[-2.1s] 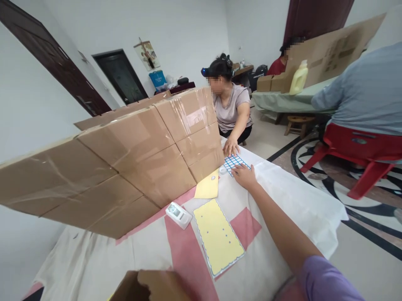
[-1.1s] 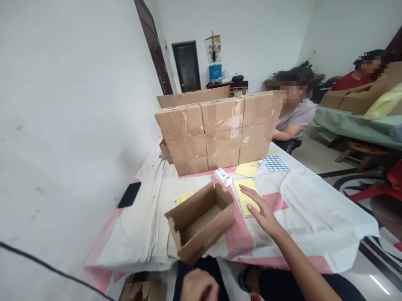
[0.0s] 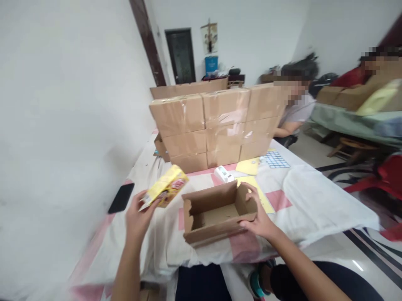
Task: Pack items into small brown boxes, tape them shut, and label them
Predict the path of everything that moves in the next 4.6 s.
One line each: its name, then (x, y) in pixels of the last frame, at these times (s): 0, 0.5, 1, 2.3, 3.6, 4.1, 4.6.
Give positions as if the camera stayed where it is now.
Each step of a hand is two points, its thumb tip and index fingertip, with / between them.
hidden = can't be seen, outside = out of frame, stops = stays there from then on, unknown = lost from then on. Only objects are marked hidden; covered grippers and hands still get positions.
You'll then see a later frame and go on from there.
small brown cardboard box: (220, 213) (206, 214) (201, 211) (204, 211) (208, 212) (205, 212) (200, 210)
yellow snack carton: (165, 187) (225, 208) (215, 207) (226, 209) hidden hidden hidden
left hand: (160, 198)/(150, 191) (210, 218)/(213, 204) (202, 213)/(203, 206) (191, 216)/(174, 201) (215, 232)/(209, 211) stops
right hand: (240, 222)/(245, 201) (239, 225)/(245, 203) (234, 223)/(242, 204) (241, 198)/(231, 200) (232, 172)/(233, 173) (227, 173)/(227, 173) (225, 173)/(226, 173)

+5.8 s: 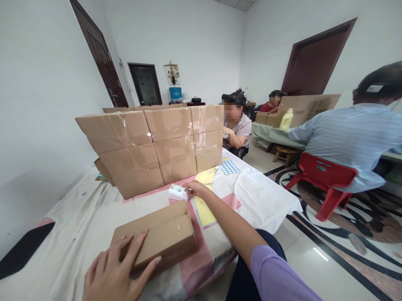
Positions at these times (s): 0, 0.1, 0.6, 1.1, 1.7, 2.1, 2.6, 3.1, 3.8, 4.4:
right hand: (181, 184)/(182, 186) (181, 184)/(182, 186) (183, 183)/(182, 185) (184, 182)/(183, 185) (186, 189)/(188, 190) (187, 193)/(190, 189) (191, 187)/(194, 189) (183, 191)/(190, 188) (185, 190)/(186, 192) (185, 190)/(186, 192)

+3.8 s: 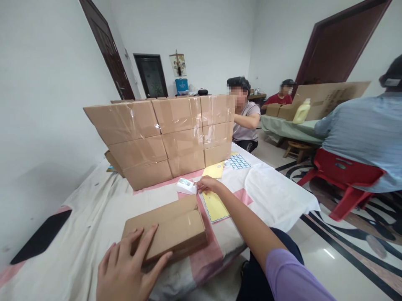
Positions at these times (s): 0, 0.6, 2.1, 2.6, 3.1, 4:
left hand: (158, 250)/(152, 226) (158, 250)/(152, 226) (160, 247)/(154, 226) (190, 205)/(190, 200) (156, 215)/(160, 218) (177, 209)/(174, 198)
right hand: (194, 184)/(195, 186) (194, 184)/(195, 186) (201, 181)/(211, 176) (196, 207)/(207, 207) (186, 219)/(176, 207) (188, 212)/(184, 188)

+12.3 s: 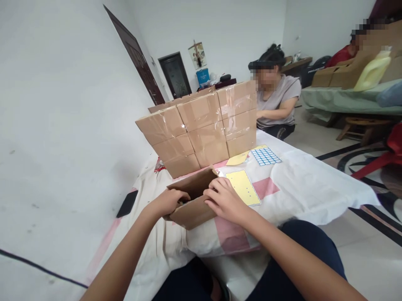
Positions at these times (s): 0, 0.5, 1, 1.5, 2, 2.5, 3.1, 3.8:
right hand: (207, 200)/(206, 197) (208, 200)/(210, 196) (210, 196)/(209, 188) (209, 196)/(209, 177) (209, 196)/(208, 179) (210, 195)/(209, 179) (209, 194)/(208, 176) (212, 190)/(210, 177)

